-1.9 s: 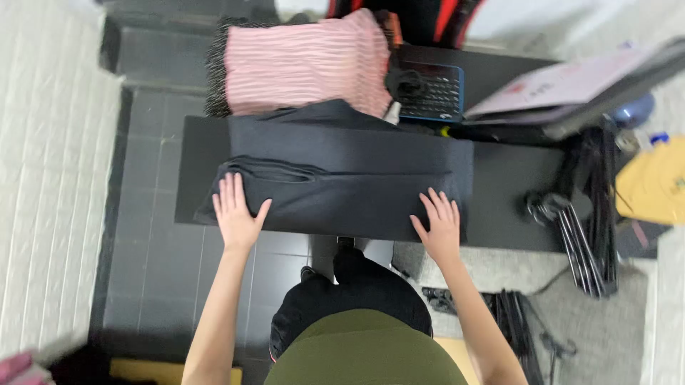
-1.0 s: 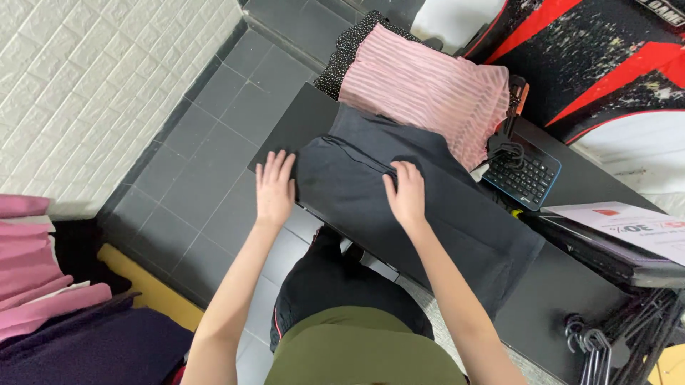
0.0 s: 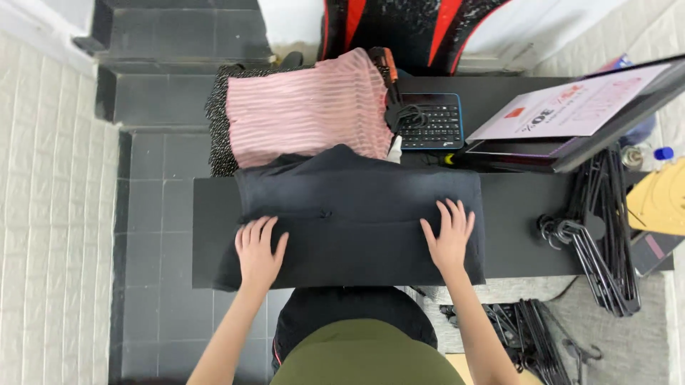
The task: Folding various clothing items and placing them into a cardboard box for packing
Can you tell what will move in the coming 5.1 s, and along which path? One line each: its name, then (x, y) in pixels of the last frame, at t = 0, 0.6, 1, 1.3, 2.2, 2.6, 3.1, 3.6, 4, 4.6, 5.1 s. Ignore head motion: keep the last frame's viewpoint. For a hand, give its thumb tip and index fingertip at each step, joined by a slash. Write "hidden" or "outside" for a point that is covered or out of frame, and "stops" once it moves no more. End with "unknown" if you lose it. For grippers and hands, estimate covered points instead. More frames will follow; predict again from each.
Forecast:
dark T-shirt with blue print and orange collar trim: (355, 219) (358, 227) (356, 226) (352, 223) (352, 239) (348, 238) (349, 242) (371, 231) (366, 234) (335, 234) (330, 231)
left hand: (287, 236)/(276, 218) (361, 169)/(354, 152) (352, 166)/(342, 150) (312, 166)/(308, 148) (276, 256)/(274, 242) (267, 257)/(271, 250) (296, 255)/(288, 234) (341, 238)/(329, 207) (340, 239)/(329, 209) (326, 244)/(316, 218) (277, 258)/(249, 248)
right hand: (421, 221)/(438, 203) (375, 165)/(378, 154) (364, 165)/(372, 153) (408, 173)/(415, 160) (457, 238)/(453, 230) (449, 238)/(444, 234) (424, 254)/(433, 232) (475, 215)/(508, 218) (462, 212)/(475, 212) (359, 231)/(368, 216) (340, 234)/(348, 205)

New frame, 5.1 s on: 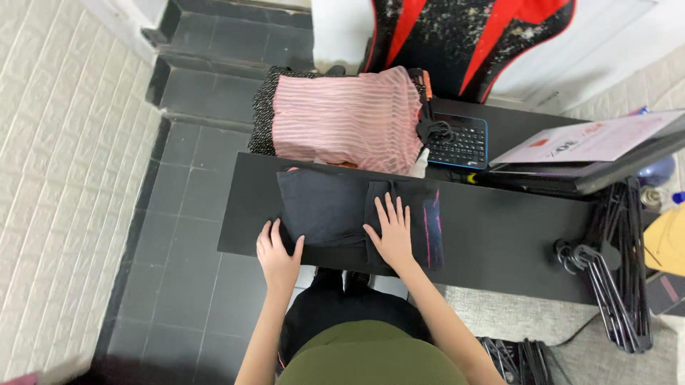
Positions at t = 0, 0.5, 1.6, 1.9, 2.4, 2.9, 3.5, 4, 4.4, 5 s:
dark T-shirt with blue print and orange collar trim: (355, 219) (354, 227) (407, 219) (412, 221) (418, 224) (409, 237) (399, 340) outside outside outside
left hand: (302, 237)/(278, 222) (292, 247)/(268, 242) (424, 278)/(411, 261) (406, 227)/(411, 210) (394, 231)/(385, 228) (400, 234)/(381, 222) (391, 314)/(393, 304) outside outside outside
right hand: (364, 224)/(376, 198) (308, 195)/(309, 174) (430, 176)/(418, 169) (427, 198)/(422, 185) (437, 243)/(428, 237) (421, 258)/(435, 251) (407, 377)/(425, 365) outside outside outside

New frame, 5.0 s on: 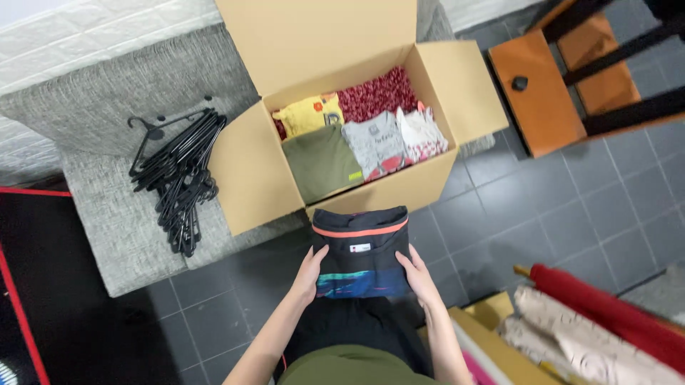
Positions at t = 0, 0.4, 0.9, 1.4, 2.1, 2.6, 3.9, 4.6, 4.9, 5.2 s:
dark T-shirt with blue print and orange collar trim: (361, 253) (353, 150) (301, 102) (304, 110) stops
left hand: (324, 251)/(318, 243) (325, 157)/(320, 147) (278, 112)/(271, 108) (277, 118)/(270, 109) (301, 139)/(293, 112) (314, 178)/(308, 172) outside outside outside outside
right hand: (393, 249)/(397, 238) (379, 157)/(381, 142) (326, 105)/(326, 94) (325, 110)/(324, 103) (327, 128)/(315, 103) (364, 141)/(361, 130) (228, 301)/(229, 299) outside outside outside

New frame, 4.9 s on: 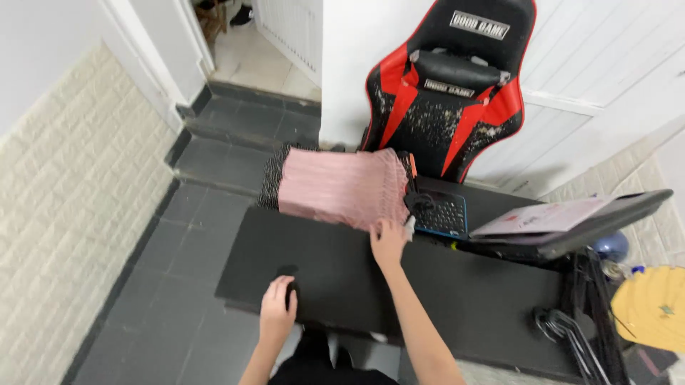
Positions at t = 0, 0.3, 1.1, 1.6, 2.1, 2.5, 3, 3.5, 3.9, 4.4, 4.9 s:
pink striped blouse: (345, 188) (345, 193) (340, 181) (285, 212) (367, 285) (413, 296) (432, 317) (404, 318) (397, 330) (430, 333) (434, 334)
black plastic hanger: hidden hidden hidden (340, 204) (425, 303) (483, 330) (562, 367) (626, 359) (592, 335) (601, 336) (601, 336)
left hand: (292, 292)/(293, 280) (282, 256)/(276, 236) (281, 251)/(274, 231) (248, 221)/(236, 194) (365, 309)/(366, 300) (358, 302)/(366, 301) (412, 350)/(421, 333) (405, 384)/outside outside (452, 381)/outside (452, 307)/(461, 308)
right hand: (372, 228)/(380, 227) (392, 212)/(408, 216) (377, 187)/(373, 175) (368, 216)/(369, 214) (432, 310)/(428, 300) (491, 335)/(489, 337) (573, 372)/(562, 364) (609, 379)/(623, 366) (580, 331)/(593, 317) (530, 332)/(540, 321) (473, 367)/(473, 351)

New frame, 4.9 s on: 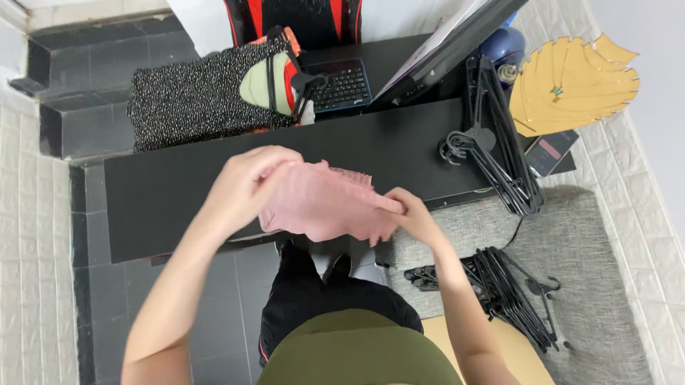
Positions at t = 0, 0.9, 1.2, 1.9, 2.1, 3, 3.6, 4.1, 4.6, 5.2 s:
pink striped blouse: (326, 203) (386, 106) (309, 136) (298, 171) (291, 168) (289, 177) (290, 181) (285, 169) (286, 171) (293, 184)
left hand: (290, 166)/(302, 163) outside (211, 40)/(232, 40) (197, 172)/(198, 162) (251, 213)/(245, 188) (245, 245)/(232, 239) (246, 267)/(243, 261) (212, 205)/(216, 205) (250, 222)/(231, 191) (282, 157)/(284, 134)
right hand: (384, 217)/(382, 202) (496, 164)/(507, 168) (317, 229)/(326, 227) (261, 242)/(260, 222) (325, 213)/(330, 192) (389, 212)/(384, 208) (395, 212)/(389, 210) (387, 179)/(385, 173) (359, 198)/(355, 177) (333, 148)/(330, 133)

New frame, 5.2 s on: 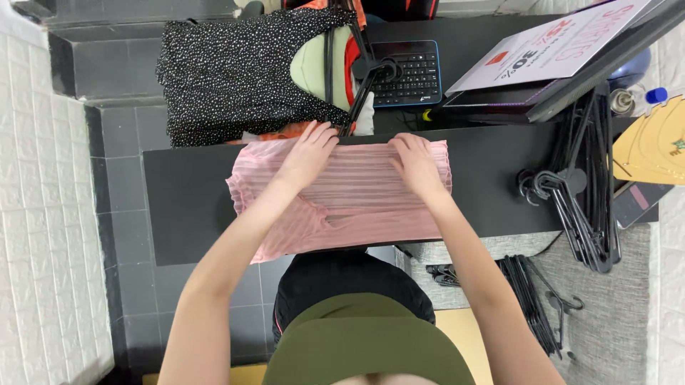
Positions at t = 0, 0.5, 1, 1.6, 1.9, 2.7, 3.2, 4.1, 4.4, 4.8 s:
pink striped blouse: (340, 196) (340, 198) (341, 208) (339, 211) (339, 209) (364, 203) (320, 213) (315, 211) (343, 261) (376, 330)
left hand: (331, 162)/(337, 139) (309, 169)/(302, 148) (291, 171)/(281, 165) (292, 226)/(284, 210) (299, 232)/(287, 202) (332, 221)/(306, 191) (297, 201)/(298, 210) (299, 211)/(279, 209) (330, 250)/(317, 238) (369, 326)/(369, 312)
right hand: (390, 161)/(390, 144) (407, 167)/(406, 154) (440, 165)/(436, 167) (438, 199)/(453, 190) (423, 202)/(454, 195) (463, 171)/(473, 163) (294, 240)/(296, 213) (346, 216)/(363, 197) (374, 257)/(374, 241) (420, 333)/(421, 315)

